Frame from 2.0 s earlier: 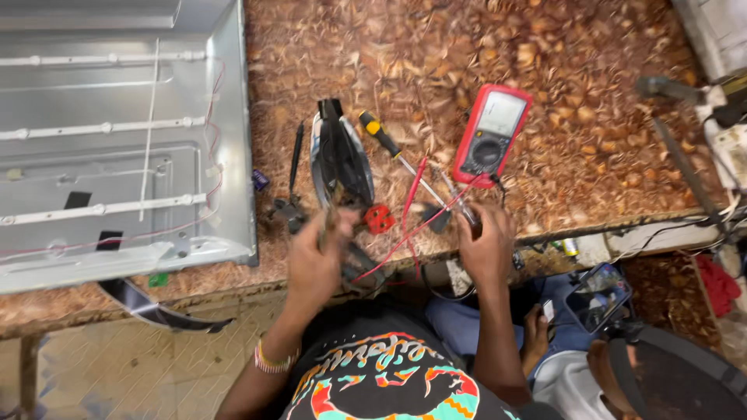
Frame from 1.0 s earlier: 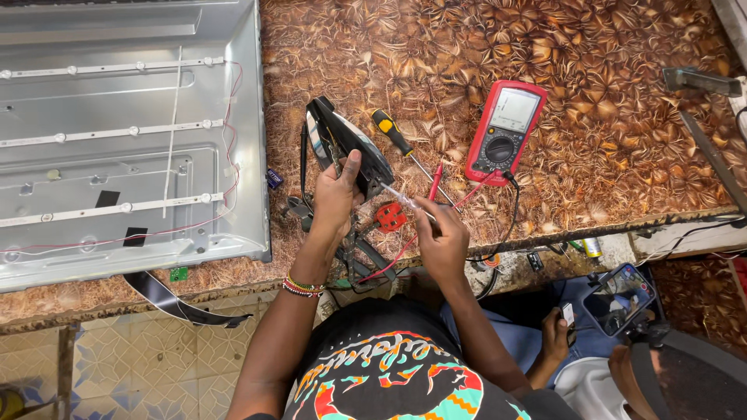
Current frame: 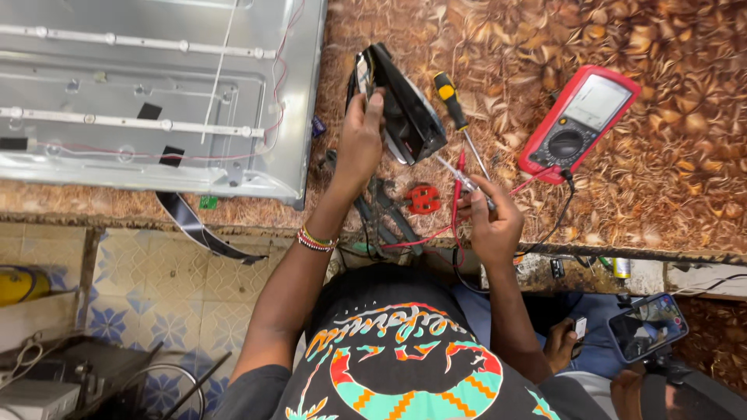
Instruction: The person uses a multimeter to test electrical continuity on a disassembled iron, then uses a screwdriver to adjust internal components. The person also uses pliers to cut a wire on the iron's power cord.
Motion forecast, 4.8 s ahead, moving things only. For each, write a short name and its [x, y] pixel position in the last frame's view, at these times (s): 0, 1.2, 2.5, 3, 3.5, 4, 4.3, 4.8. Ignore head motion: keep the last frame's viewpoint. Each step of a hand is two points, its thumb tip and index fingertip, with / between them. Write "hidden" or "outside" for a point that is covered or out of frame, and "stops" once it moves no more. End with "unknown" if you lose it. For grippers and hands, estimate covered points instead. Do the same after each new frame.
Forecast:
clear-handled tester screwdriver: [462, 178] [450, 181] [459, 176] [471, 175] [468, 180] [465, 174] [464, 175] [493, 237]
braided power cord: [371, 187] [383, 185] [396, 181] [396, 181] [397, 182] [385, 173] [401, 161] [471, 177]
left hand: [377, 93]/[391, 92] [414, 102]/[409, 99] [425, 105]/[418, 111] [424, 106]/[418, 111] [425, 106]/[419, 110] [381, 122]/[403, 114] [398, 163]/[414, 141] [485, 195]/[491, 177]
right hand: [480, 194]/[473, 178] [458, 190]/[457, 175] [464, 189]/[470, 174] [461, 183]/[483, 160] [465, 187]/[478, 172] [465, 185]/[469, 176] [461, 187]/[469, 175] [466, 220]/[442, 220]

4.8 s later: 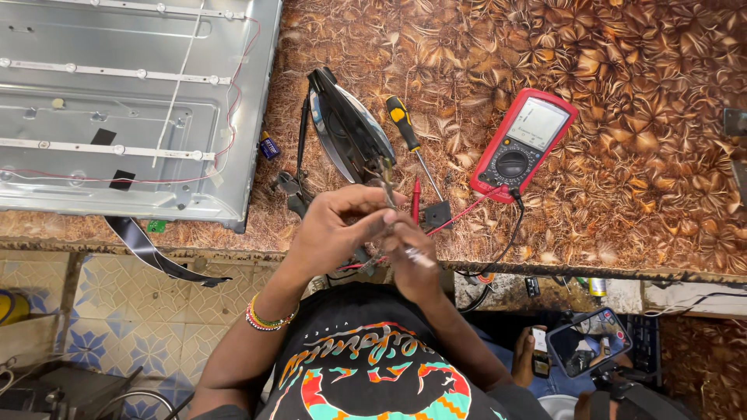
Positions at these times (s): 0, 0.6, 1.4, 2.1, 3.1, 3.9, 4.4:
clear-handled tester screwdriver: [418, 257] [449, 251] [404, 268] [385, 273] [406, 243] [398, 212] [395, 208]
braided power cord: [389, 198] [394, 223] [356, 233] [354, 239] [381, 236] [393, 222] [352, 217]
left hand: [394, 216]/[402, 198] [355, 189]/[356, 148] [357, 189]/[362, 185] [345, 188]/[353, 184] [342, 191]/[347, 176] [359, 183]/[353, 155] [360, 164]/[378, 148]
right hand: [387, 240]/[370, 240] [408, 243]/[380, 265] [375, 236]/[357, 235] [361, 232]/[364, 226] [377, 210]/[375, 190] [387, 180]/[394, 177] [378, 178]/[374, 149]

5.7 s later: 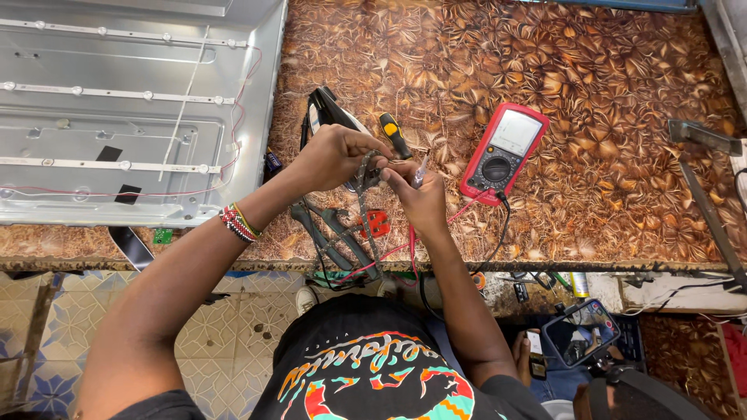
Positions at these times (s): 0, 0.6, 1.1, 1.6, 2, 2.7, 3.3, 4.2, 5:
clear-handled tester screwdriver: [420, 173] [447, 160] [442, 164] [423, 178] [416, 189] [422, 187] [422, 187] [405, 196] [405, 197]
braided power cord: [364, 212] [351, 167] [337, 211] [331, 216] [341, 224] stops
left hand: [372, 161]/[383, 154] [347, 186]/[351, 194] [380, 141]/[380, 129] [374, 150]/[377, 142] [371, 164]/[373, 155] [368, 172]/[361, 170] [370, 169]/[365, 171] stops
right hand: [379, 172]/[381, 165] [417, 141]/[418, 138] [397, 152]/[399, 147] [386, 169]/[391, 158] [415, 209]/[416, 194] [418, 209]/[415, 197] [420, 209]/[415, 198] stops

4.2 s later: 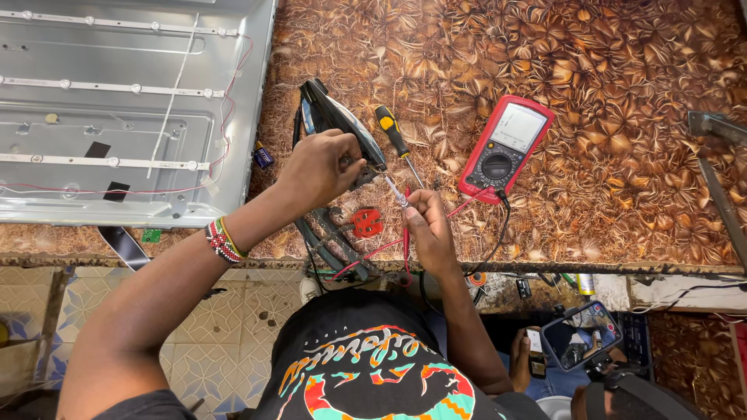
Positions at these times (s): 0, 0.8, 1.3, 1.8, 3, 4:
clear-handled tester screwdriver: [398, 195] [398, 196] [394, 198] [386, 208] [387, 207] [384, 201]
right hand: [409, 210]/[408, 201] [411, 210]/[408, 202] [409, 210]/[405, 203] [391, 214]/[392, 210] [387, 213]/[394, 200] [389, 214]/[387, 206]

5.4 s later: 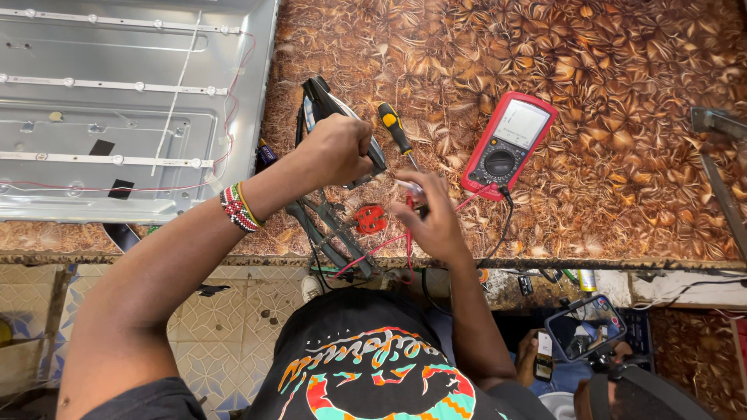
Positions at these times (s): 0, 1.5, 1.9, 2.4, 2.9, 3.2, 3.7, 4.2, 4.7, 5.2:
clear-handled tester screwdriver: [409, 187] [372, 198] [373, 194] [371, 194] [371, 195] [369, 196] [371, 196] [367, 195] [364, 191] [381, 197]
right hand: [392, 204]/[396, 175] [366, 173]/[368, 171] [364, 175]/[362, 172] [362, 175]/[362, 170] [365, 175]/[364, 171] [362, 172]/[362, 169] [364, 171]/[367, 169] [368, 173]/[371, 171] [364, 177]/[366, 173] [379, 186]/[379, 172]

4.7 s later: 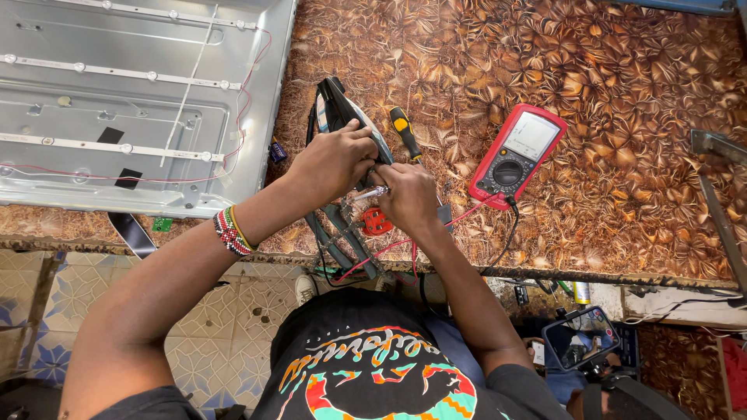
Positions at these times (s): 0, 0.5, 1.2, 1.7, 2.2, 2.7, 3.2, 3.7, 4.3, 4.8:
clear-handled tester screwdriver: [372, 194] [391, 201] [397, 204] [399, 219] [409, 210] [426, 169] [445, 191] [448, 215] [449, 227] [450, 227]
braided power cord: [343, 217] [343, 217] [343, 223] [344, 227] [345, 222] [348, 192] [340, 210] [342, 219] stops
left hand: [374, 164]/[369, 159] [372, 163]/[366, 151] [363, 154]/[372, 147] [350, 164]/[364, 160] [382, 158]/[384, 154] [384, 141]/[382, 132] [362, 158]/[366, 166] [367, 170]/[371, 169] [369, 173]/[372, 173] [373, 168]/[374, 169]
right hand: [373, 179]/[376, 176] [389, 190]/[389, 175] [380, 186]/[387, 173] [393, 178]/[401, 174] [392, 161]/[397, 163] [400, 137]/[404, 140] [416, 161]/[408, 160] [422, 186]/[407, 191] [423, 198]/[408, 203] [422, 198]/[407, 204]

